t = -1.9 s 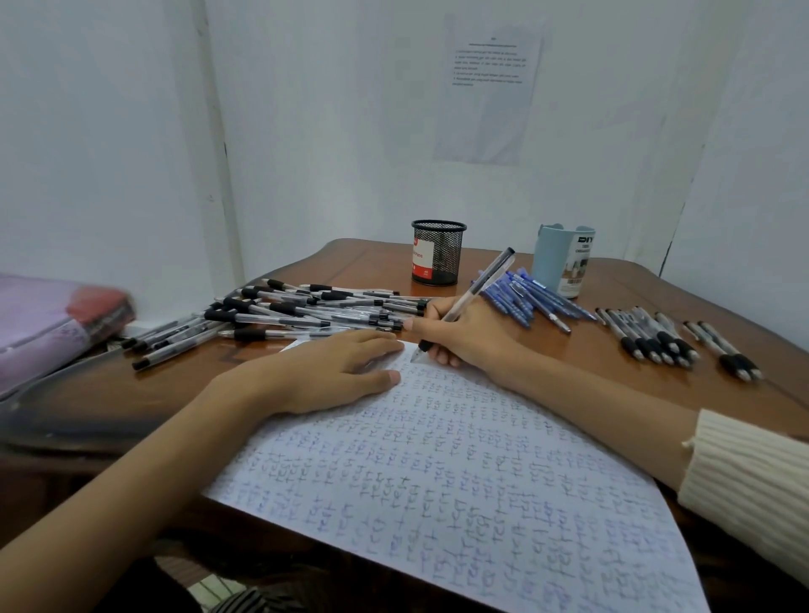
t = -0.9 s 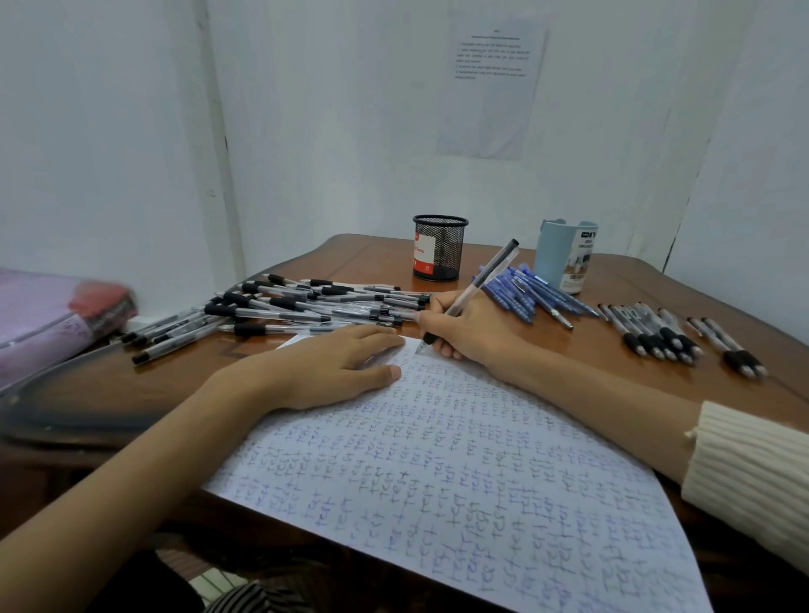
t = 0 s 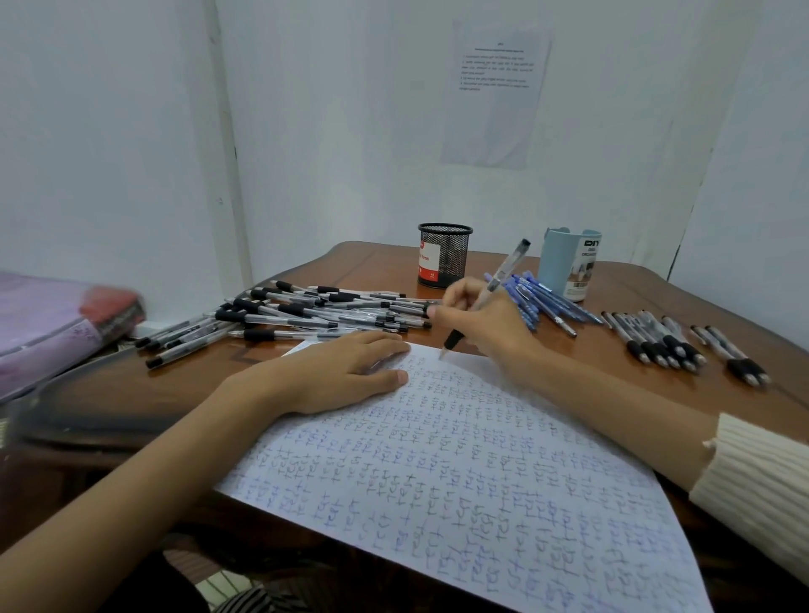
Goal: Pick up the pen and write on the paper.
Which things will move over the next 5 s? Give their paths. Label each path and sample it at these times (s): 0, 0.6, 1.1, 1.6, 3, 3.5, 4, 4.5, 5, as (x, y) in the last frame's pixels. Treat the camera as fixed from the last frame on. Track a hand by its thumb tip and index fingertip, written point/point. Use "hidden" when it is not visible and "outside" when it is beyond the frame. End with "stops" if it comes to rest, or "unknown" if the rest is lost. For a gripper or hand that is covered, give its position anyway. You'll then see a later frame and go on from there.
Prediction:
clear pen with black grip: (484, 297) (479, 313) (624, 319) hidden hidden hidden hidden hidden hidden
clear pen with black grip: hidden hidden hidden hidden (479, 307) (484, 299) (502, 300) (478, 309) (483, 306)
right hand: (424, 310)/(438, 304) (449, 297)/(438, 288) (610, 302)/(619, 296) (573, 282)/(575, 277) (479, 273)/(491, 257) (462, 299)/(476, 283) (442, 299)/(454, 320) (417, 311)/(453, 333) (430, 310)/(460, 331)

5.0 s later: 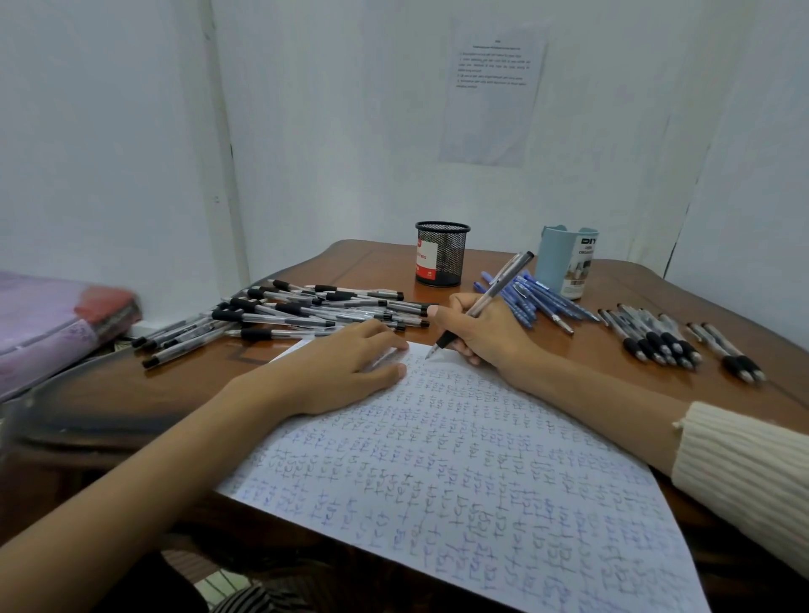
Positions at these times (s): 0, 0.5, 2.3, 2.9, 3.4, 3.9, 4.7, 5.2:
clear pen with black grip: (480, 305) (481, 305) (475, 328) hidden hidden hidden hidden hidden
clear pen with black grip: hidden hidden hidden hidden hidden (394, 319) (500, 305) (492, 307)
sheet of paper with handwriting: (453, 465) (453, 465) (453, 465) (453, 465) (453, 465) (453, 465) (453, 465) (426, 461)
left hand: (410, 363)/(418, 343) (408, 364)/(416, 342) (408, 363)/(417, 344) (387, 373)/(401, 342) (419, 364)/(430, 343) (408, 362)/(418, 343) (416, 365)/(433, 344) (388, 366)/(411, 355)
right hand: (428, 309)/(458, 330) (432, 312)/(456, 329) (444, 290)/(428, 303) unknown

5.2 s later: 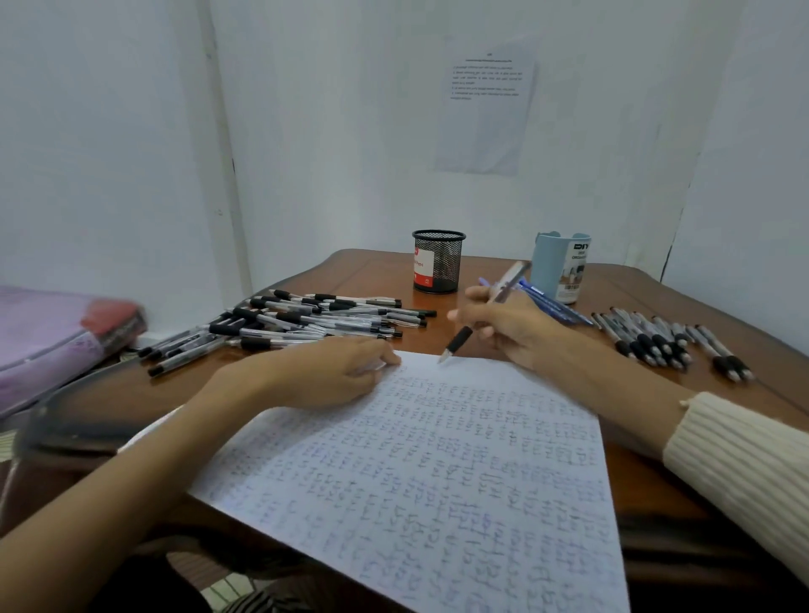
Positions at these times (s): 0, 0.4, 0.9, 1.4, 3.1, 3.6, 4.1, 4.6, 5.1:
clear pen with black grip: (484, 312) (483, 311) (450, 307) (455, 305) (457, 324) (511, 326) (558, 328) (601, 329) (601, 329)
left hand: (384, 371)/(407, 361) (399, 365)/(414, 341) (398, 364)/(413, 342) (394, 364)/(413, 344) (392, 363)/(411, 343) (395, 369)/(413, 345) (373, 373)/(390, 351) (393, 360)/(414, 338) (394, 359)/(415, 338)
right hand: (447, 316)/(457, 290) (417, 307)/(419, 325) (394, 326)/(422, 346) (403, 320)/(425, 342) (433, 301)/(418, 316) (566, 296)/(579, 281) (575, 291)/(576, 286) (418, 313)/(413, 304) (431, 294)/(429, 292)

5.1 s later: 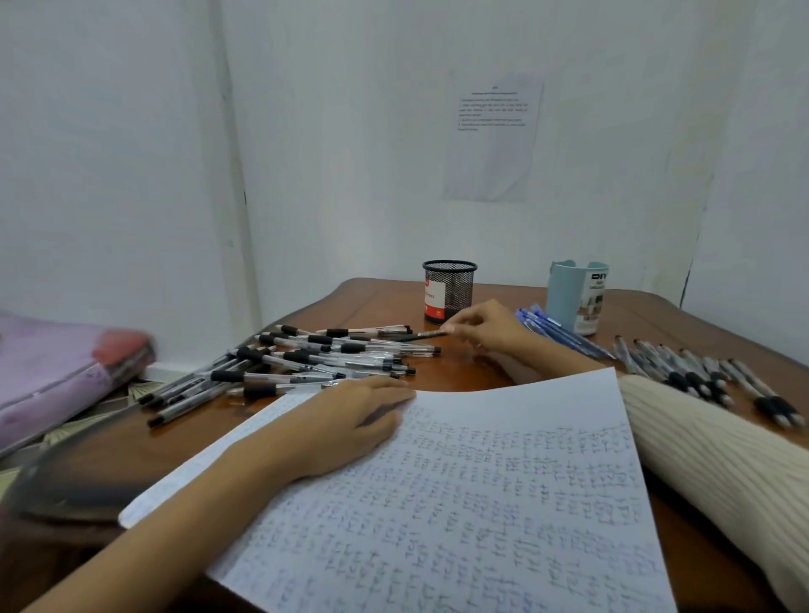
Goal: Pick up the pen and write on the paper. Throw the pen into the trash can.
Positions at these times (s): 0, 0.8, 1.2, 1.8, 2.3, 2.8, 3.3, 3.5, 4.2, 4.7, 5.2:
dark green pen: (423, 335) (486, 354) (478, 355) (482, 355) (485, 353) (497, 348) (248, 446) outside outside hidden hidden
left hand: (408, 405)/(429, 380) (419, 417)/(424, 389) (415, 413)/(424, 388) (414, 410)/(425, 385) (415, 409)/(425, 384) (405, 390)/(419, 383) (138, 463)/(171, 437) outside outside outside (294, 373)/(305, 376)
right hand: (444, 328)/(441, 326) (429, 343)/(469, 368) (428, 345)/(453, 375) (441, 353)/(460, 373) (450, 355)/(465, 372) (439, 345)/(442, 360) (166, 457)/(144, 458) outside outside (85, 422)/(68, 397) (351, 391)/(348, 378)

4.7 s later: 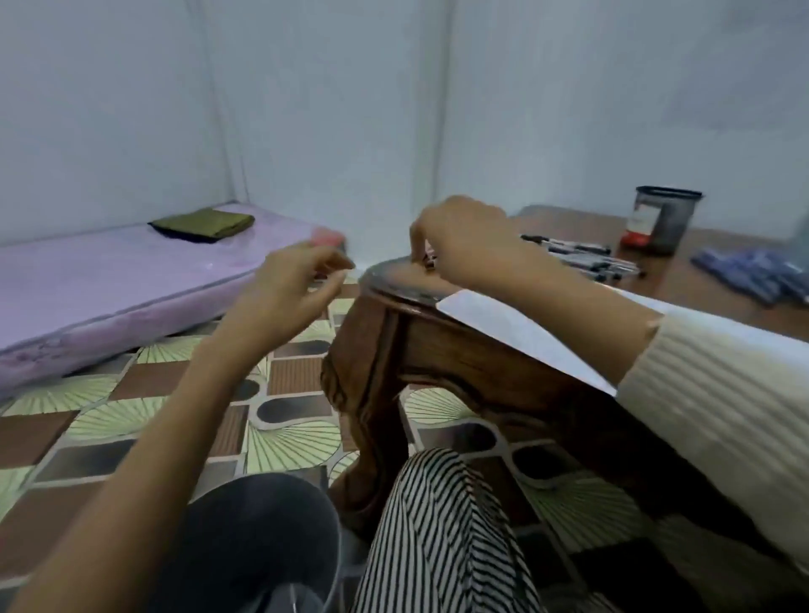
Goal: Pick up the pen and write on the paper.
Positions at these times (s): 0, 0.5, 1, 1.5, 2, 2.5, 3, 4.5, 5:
clear pen with black grip: hidden (559, 263) (649, 250) (746, 247) (748, 285) (724, 298) (704, 295) (748, 248) (730, 245)
sheet of paper with handwriting: (582, 335) (582, 335) (582, 335) (582, 335) (582, 335) (582, 335) (672, 349) (682, 339) (682, 339)
left hand: (340, 275)/(349, 268) (533, 250)/(537, 256) (581, 253)/(595, 264) (643, 289)/(647, 288) (630, 283)/(639, 286) (624, 293)/(638, 282) (620, 280)/(644, 280) (614, 278)/(636, 276) (612, 280)/(634, 277)
right hand: (431, 240)/(414, 226) (574, 275)/(569, 267) (691, 219)/(681, 228) (741, 217)/(743, 224) (734, 228)/(715, 238) (690, 260)/(689, 255) (679, 253)/(689, 240) (723, 241)/(706, 239) (652, 239)/(673, 274)

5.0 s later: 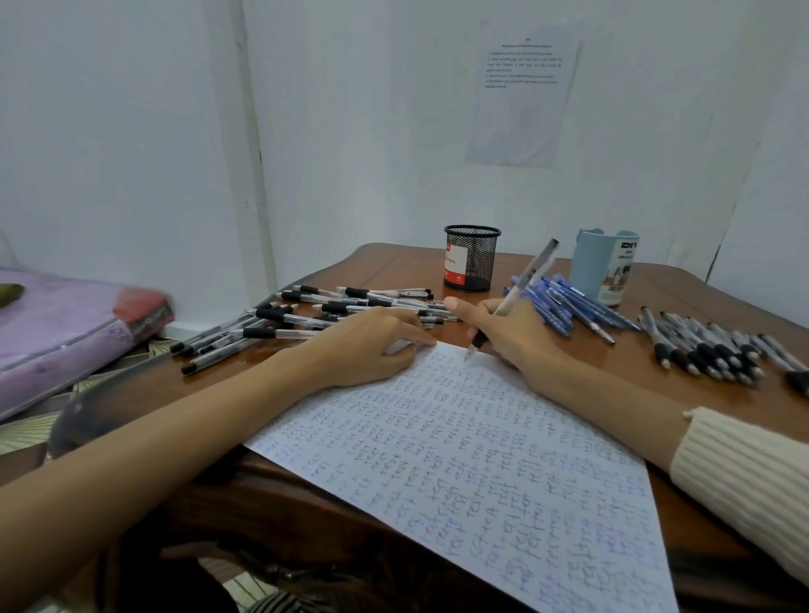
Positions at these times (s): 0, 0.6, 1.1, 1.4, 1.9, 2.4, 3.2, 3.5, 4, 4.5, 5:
clear pen with black grip: (513, 296) (506, 304) (510, 304) (512, 303) (513, 300) (534, 287) (487, 334) (515, 320) hidden hidden hidden
clear pen with black grip: hidden hidden hidden hidden hidden hidden hidden hidden hidden (432, 305) (444, 285)
right hand: (447, 296)/(472, 331) (456, 323)/(478, 335) (467, 326)/(484, 332) (467, 323)/(483, 330) (469, 318)/(487, 329) (480, 273)/(488, 303) (464, 311)/(458, 331) (491, 299)/(491, 301) (717, 314)/(723, 309) (467, 299)/(460, 291) (476, 274)/(477, 269)

